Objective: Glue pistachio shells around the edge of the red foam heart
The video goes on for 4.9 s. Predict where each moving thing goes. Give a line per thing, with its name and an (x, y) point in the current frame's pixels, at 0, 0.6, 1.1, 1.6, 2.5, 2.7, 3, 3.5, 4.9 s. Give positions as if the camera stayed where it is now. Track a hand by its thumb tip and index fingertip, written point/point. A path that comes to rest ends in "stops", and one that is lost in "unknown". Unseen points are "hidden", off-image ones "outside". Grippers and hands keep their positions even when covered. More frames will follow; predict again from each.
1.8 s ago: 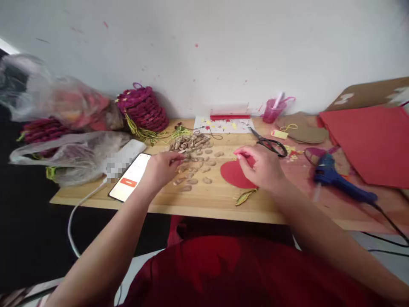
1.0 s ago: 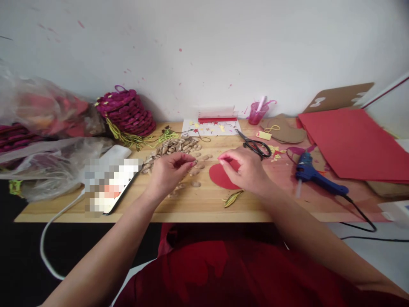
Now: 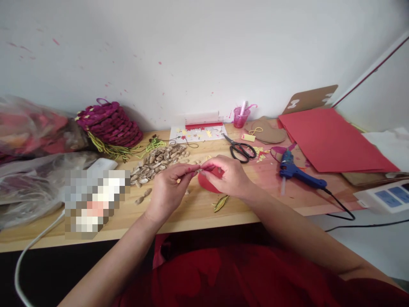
left hand: (196, 171)/(201, 167) (199, 176)/(201, 168) (52, 126)/(51, 120) (68, 122)/(77, 129) (161, 165)/(162, 163) (160, 163)/(163, 161) (164, 167)/(165, 167) (168, 175)/(170, 177) (157, 162)/(159, 160)

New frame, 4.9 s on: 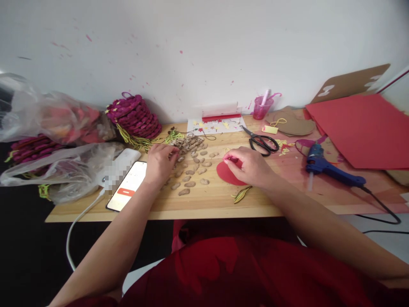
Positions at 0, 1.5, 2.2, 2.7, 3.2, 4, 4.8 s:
yellow-green tassel: (240, 195) (240, 195) (240, 195) (240, 195) (240, 197) (258, 207) (256, 199)
left hand: (176, 154)/(178, 153) (182, 162)/(183, 160) (172, 158)/(174, 155) (175, 160)/(175, 160) (170, 161)/(172, 162) (178, 153)/(180, 152) (183, 150)/(185, 151)
right hand: (228, 160)/(225, 162) (267, 139)/(267, 143) (259, 159)/(252, 157) (252, 164)/(251, 166) (241, 191)/(245, 193) (253, 192)/(248, 179) (252, 202)/(249, 195)

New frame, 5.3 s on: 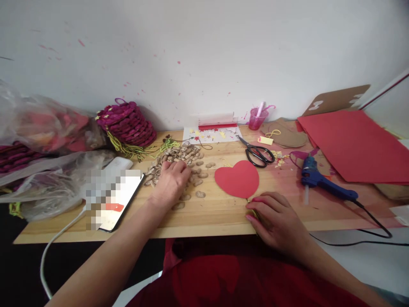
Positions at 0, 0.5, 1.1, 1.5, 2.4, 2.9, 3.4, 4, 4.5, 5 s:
tan shell half with pale inside: hidden hidden hidden (182, 157) (278, 154) (288, 177) stops
left hand: (185, 174)/(190, 176) (184, 171)/(187, 168) (186, 162)/(188, 164) (181, 159)/(183, 159) (275, 157)/(276, 159) (176, 154)/(177, 142) (177, 170)/(179, 172) (180, 170)/(179, 170) (187, 160)/(189, 161) (187, 159)/(188, 161)

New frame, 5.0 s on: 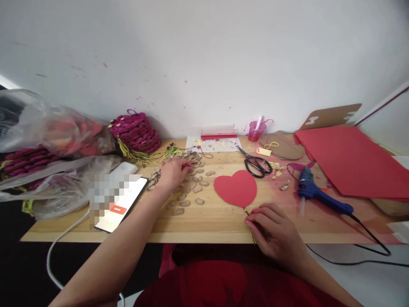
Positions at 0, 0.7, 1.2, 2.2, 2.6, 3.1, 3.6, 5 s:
left hand: (189, 166)/(189, 167) (189, 157)/(190, 157) (191, 160)/(191, 161) (195, 152)/(196, 153) (202, 155)/(202, 156) (196, 157)/(195, 158) (194, 155)/(192, 157) (180, 161)/(180, 160)

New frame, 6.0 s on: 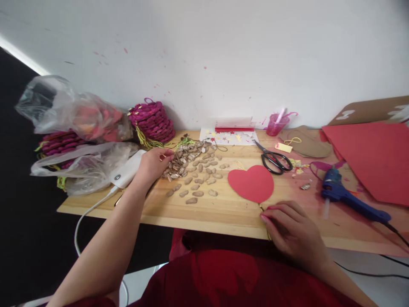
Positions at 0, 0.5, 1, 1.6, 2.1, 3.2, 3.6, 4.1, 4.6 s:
left hand: (172, 157)/(173, 153) (181, 157)/(183, 153) (183, 158)/(184, 158) (184, 157)/(187, 156) (183, 156)/(187, 153) (169, 178)/(172, 177) (175, 175)/(178, 177) (162, 190)/(165, 190) (170, 178)/(170, 180)

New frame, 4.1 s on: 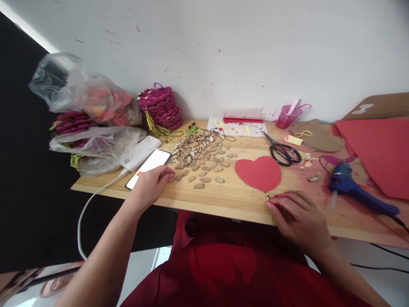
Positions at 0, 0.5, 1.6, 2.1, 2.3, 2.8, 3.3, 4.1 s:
small tan shell half: hidden hidden hidden hidden (191, 157) (182, 164) (186, 161) (193, 163)
left hand: (171, 175)/(173, 175) (178, 164)/(179, 166) (176, 181)/(175, 176) (186, 162)/(186, 160) (188, 159)/(190, 157) (184, 164)/(183, 162) (187, 163)/(186, 160) (192, 165)/(190, 163)

